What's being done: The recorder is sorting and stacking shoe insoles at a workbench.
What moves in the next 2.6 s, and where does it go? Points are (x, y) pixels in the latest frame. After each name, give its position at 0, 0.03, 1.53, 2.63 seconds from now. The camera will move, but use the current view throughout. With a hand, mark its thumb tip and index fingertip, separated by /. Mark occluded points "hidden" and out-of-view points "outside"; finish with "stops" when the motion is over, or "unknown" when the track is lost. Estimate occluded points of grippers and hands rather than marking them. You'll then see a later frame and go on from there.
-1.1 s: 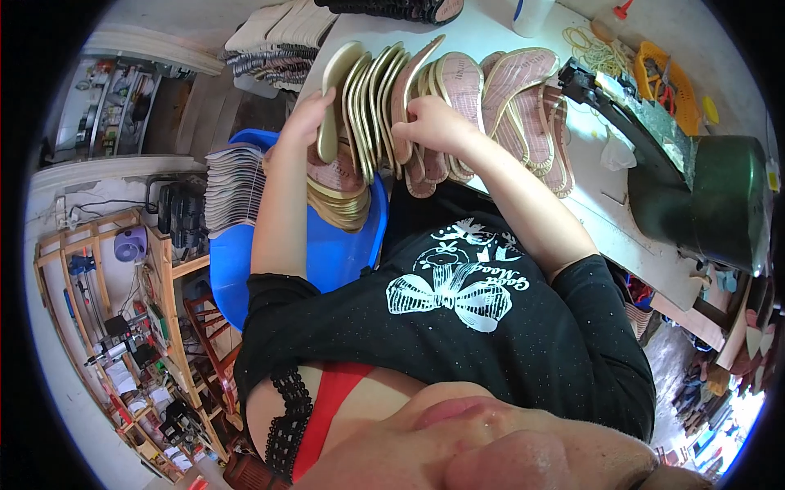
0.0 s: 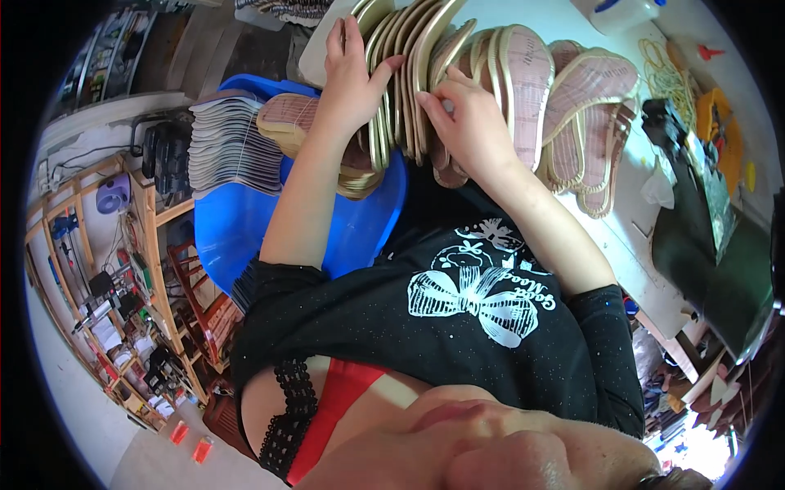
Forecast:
stack of gold-edged insoles: (395, 76) (395, 75) (417, 71) (399, 59)
bunch of pink gold-edged insoles: (505, 96) (505, 96) (490, 110) (447, 77)
left hand: (396, 61)/(348, 20) (395, 61)/(344, 21) (449, 56)/(359, 2) (438, 31)/outside
right hand: (426, 106)/(445, 66) (427, 104)/(447, 65) (511, 148)/(539, 130) (421, 103)/(428, 104)

